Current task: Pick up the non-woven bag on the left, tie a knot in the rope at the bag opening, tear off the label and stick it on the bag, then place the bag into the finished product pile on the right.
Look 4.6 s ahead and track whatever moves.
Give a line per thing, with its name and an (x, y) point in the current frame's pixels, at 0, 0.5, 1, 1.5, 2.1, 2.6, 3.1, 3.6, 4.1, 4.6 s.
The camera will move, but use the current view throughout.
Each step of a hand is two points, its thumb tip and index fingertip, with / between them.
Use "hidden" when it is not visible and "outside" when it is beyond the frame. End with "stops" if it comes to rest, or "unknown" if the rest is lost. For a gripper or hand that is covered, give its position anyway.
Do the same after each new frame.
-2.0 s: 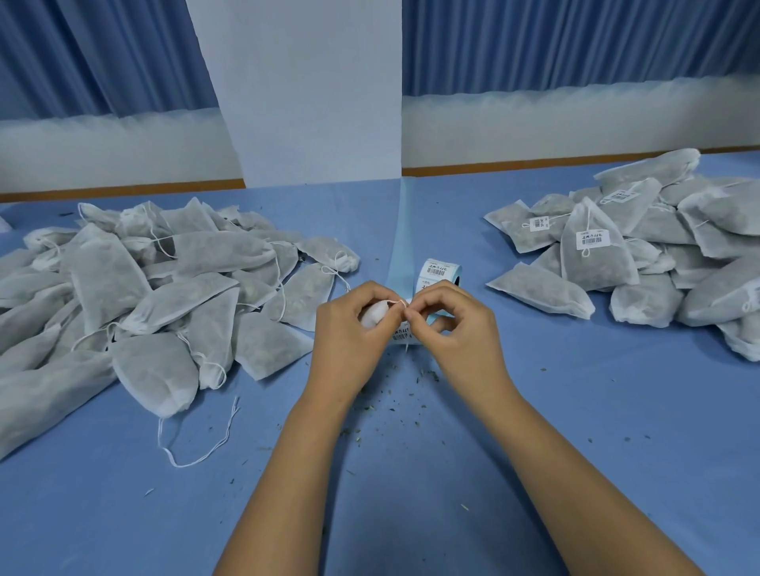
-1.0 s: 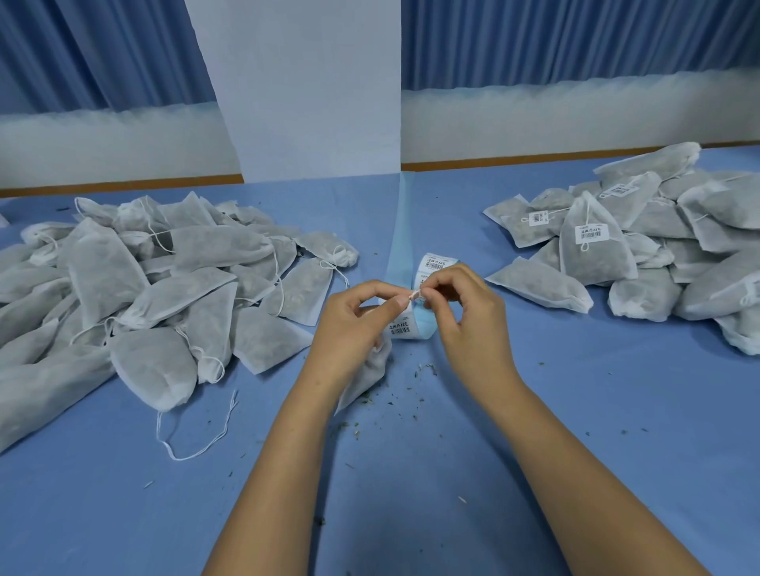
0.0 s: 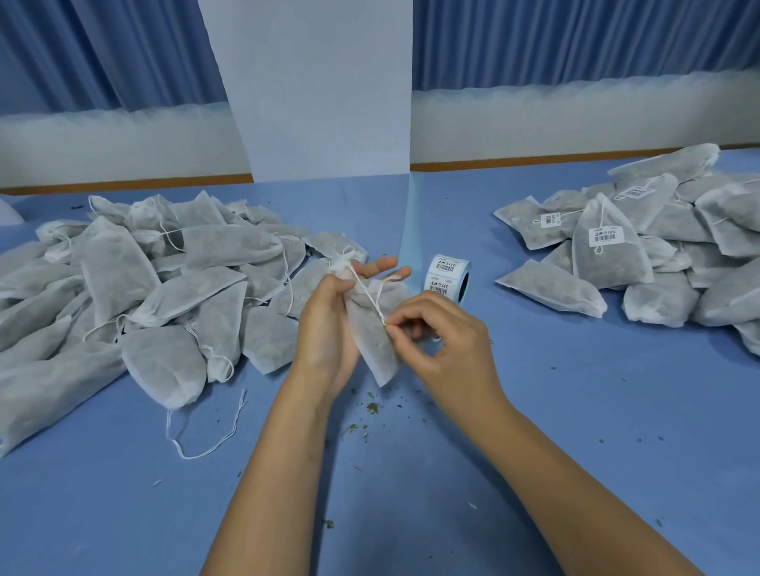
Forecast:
white non-woven drawstring bag: (372, 318) (388, 336) (389, 347) (386, 321) (381, 326) (350, 324) (380, 341) (395, 349) (397, 356) (362, 323)
white barcode label: hidden hidden hidden hidden hidden (404, 308) (414, 291) (415, 290) (413, 298) (353, 268)
left hand: (357, 276)/(380, 268) (414, 306)/(389, 311) (397, 296)/(387, 288) (378, 284)/(393, 272) (390, 277)/(395, 279) (322, 279)/(277, 271) (366, 298)/(376, 277) (405, 308)/(407, 293) (408, 306)/(413, 303) (334, 276)/(349, 275)
right hand: (396, 325)/(395, 327) (424, 300)/(422, 300) (423, 311)/(414, 311) (423, 308)/(423, 310) (400, 321)/(418, 279) (411, 319)/(409, 317) (430, 304)/(424, 304) (424, 303)/(414, 302) (418, 308)/(406, 312) (467, 280)/(479, 282)

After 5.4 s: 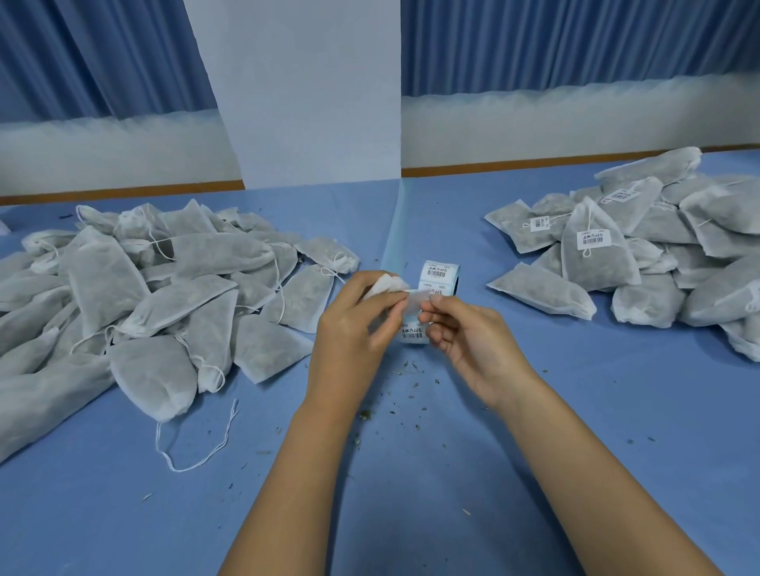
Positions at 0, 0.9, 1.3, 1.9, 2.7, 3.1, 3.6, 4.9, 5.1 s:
white non-woven drawstring bag: (380, 303) (372, 320) (382, 324) (388, 326) (379, 304) (404, 285) (652, 211) stops
roll of barcode labels: (438, 285) (438, 285) (438, 285) (438, 285) (438, 285) (438, 285) (458, 287) (454, 280) (461, 276)
white barcode label: (413, 297) (444, 279) (393, 302) (398, 307) (379, 278) (398, 247) (666, 191) stops
left hand: (395, 298)/(401, 293) (363, 293)/(368, 256) (397, 310)/(401, 264) (393, 299)/(400, 257) (371, 273)/(345, 238) (398, 247)/(366, 215) (435, 281)/(404, 262) (380, 241)/(382, 216) (383, 266)/(383, 245)
right hand: (429, 296)/(420, 307) (452, 283)/(453, 292) (403, 303)/(402, 305) (395, 308)/(407, 316) (397, 295)/(405, 288) (416, 292)/(409, 291) (627, 277)/(617, 279) (462, 314)/(457, 256) (474, 315)/(438, 266)

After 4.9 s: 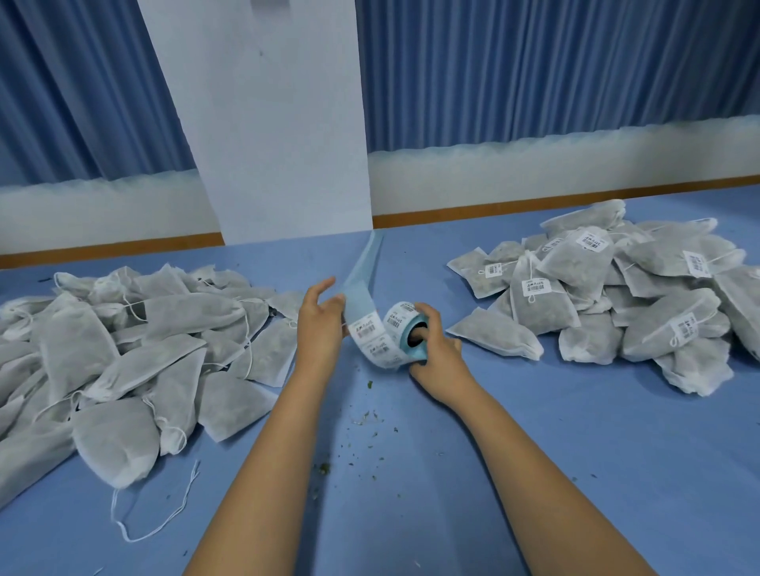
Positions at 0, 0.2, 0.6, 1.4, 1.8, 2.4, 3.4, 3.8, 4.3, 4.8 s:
white non-woven drawstring bag: (268, 352) (268, 352) (268, 352) (268, 352) (268, 352) (268, 352) (279, 344) (275, 343) (365, 338) (348, 375)
roll of barcode labels: (405, 331) (412, 326) (412, 331) (385, 356) (387, 353) (371, 369) (380, 366) (376, 371) (363, 379) (363, 379)
white barcode label: (366, 328) (364, 339) (351, 346) (366, 264) (388, 312) (342, 329) (371, 327) (357, 345) hidden hidden
left hand: (339, 297)/(340, 274) (344, 319)/(343, 299) (341, 305)/(351, 283) (335, 263)/(347, 253) (355, 314)/(363, 322) (370, 359)/(361, 330) (294, 361)/(268, 338) (250, 362)/(241, 351) (322, 344)/(333, 329) (339, 354)/(364, 337)
right hand: (420, 361)/(413, 306) (431, 361)/(395, 316) (412, 340)/(409, 324) (402, 329)/(380, 329) (390, 338)/(398, 320) (373, 374)/(387, 317) (371, 366)/(388, 328) (374, 352)/(392, 333) (382, 346)/(367, 312) (368, 345)/(360, 352)

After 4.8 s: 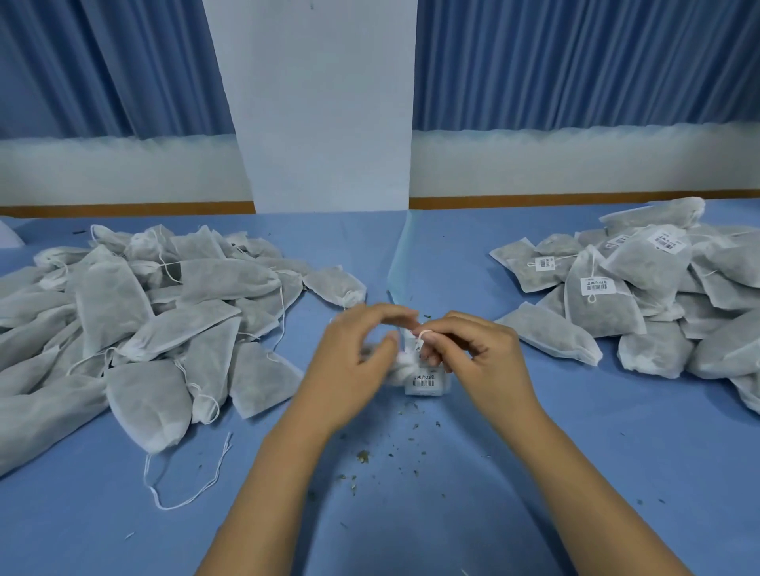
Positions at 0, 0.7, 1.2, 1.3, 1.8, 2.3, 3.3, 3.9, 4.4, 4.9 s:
white non-woven drawstring bag: (397, 361) (373, 378) (356, 400) (357, 395) (369, 404) (362, 398) (368, 399) (348, 409) (358, 422) (366, 362)
left hand: (394, 338)/(421, 322) (398, 332)/(392, 344) (398, 334)/(409, 339) (387, 324)/(398, 314) (417, 374)/(420, 371) (396, 329)/(406, 337) (397, 334)/(410, 344) (391, 338)/(410, 310) (384, 364)/(373, 379) (348, 304)/(362, 319)
right hand: (424, 331)/(415, 339) (442, 319)/(433, 324) (446, 323)/(443, 331) (419, 342)/(418, 348) (420, 339)/(421, 346) (405, 351)/(404, 352) (414, 334)/(416, 330) (448, 314)/(445, 322) (465, 306)/(461, 312) (378, 370)/(374, 371)

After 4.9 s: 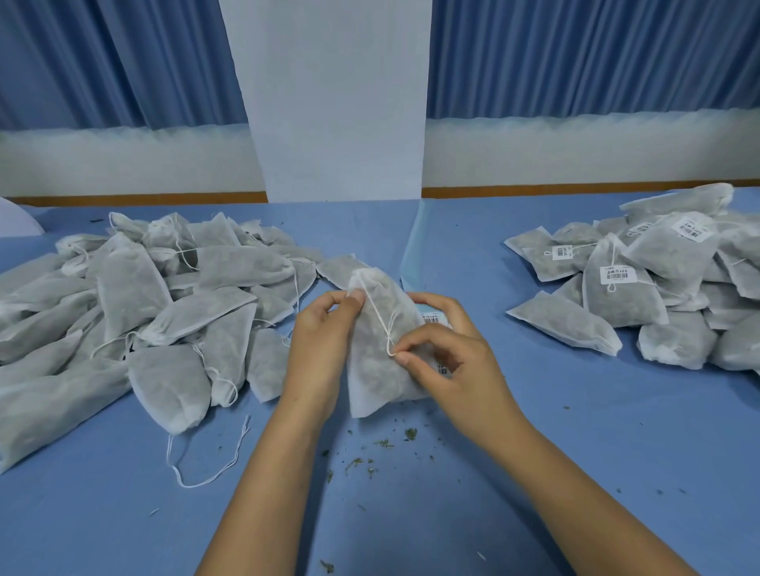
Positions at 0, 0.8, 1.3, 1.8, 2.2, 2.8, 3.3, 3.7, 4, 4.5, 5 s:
white non-woven drawstring bag: (385, 347) (408, 309) (409, 311) (337, 310) (386, 302) (370, 304) (384, 316) (402, 316) (409, 319) (414, 334) (477, 326)
roll of barcode labels: (438, 344) (439, 355) (438, 356) (434, 353) (443, 364) stops
white barcode label: (432, 319) (429, 325) (436, 327) (353, 283) (428, 311) (451, 319) (419, 314) (423, 318) (428, 322) (428, 334) (491, 310)
left hand: (365, 290)/(379, 304) (429, 335)/(435, 318) (436, 331)/(434, 321) (341, 284)/(346, 275) (403, 303)/(403, 297) (385, 291)/(391, 285) (403, 313)/(412, 279) (431, 336)/(435, 290) (423, 315)/(438, 297) (428, 303)/(401, 240) (498, 294)/(466, 278)
right hand: (394, 356)/(391, 357) (436, 332)/(434, 312) (431, 332)/(436, 312) (429, 328)/(439, 309) (454, 298)/(444, 333) (466, 311)/(470, 330) (431, 319)/(434, 333) (430, 318)/(438, 333) (423, 322)/(439, 340) (429, 313)/(432, 319) (505, 325)/(502, 319)

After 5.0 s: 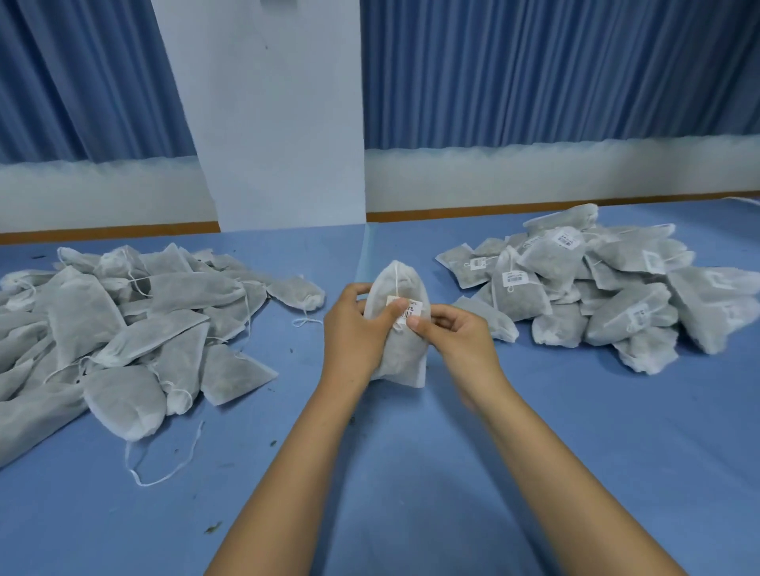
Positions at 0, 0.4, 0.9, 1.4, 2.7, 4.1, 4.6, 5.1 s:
white non-woven drawstring bag: (399, 325) (521, 297) (571, 262) stops
white non-woven drawstring bag: (233, 374) (233, 374) (233, 374) (224, 353) (329, 367) (310, 374) stops
white barcode label: (406, 311) (543, 284) (586, 268) stops
left hand: (403, 296)/(379, 285) (477, 307)/(461, 309) (415, 309)/(426, 302) (271, 365)/(260, 357) (327, 334)/(330, 350) (332, 325)/(332, 338) (347, 350)/(350, 345) (339, 333)/(343, 332)
right hand: (408, 318)/(406, 314) (541, 329)/(545, 330) (456, 351)/(447, 343) (342, 372)/(324, 377) (343, 340)/(337, 341) (375, 320)/(376, 326) (351, 330)/(349, 339) (348, 333)/(347, 338)

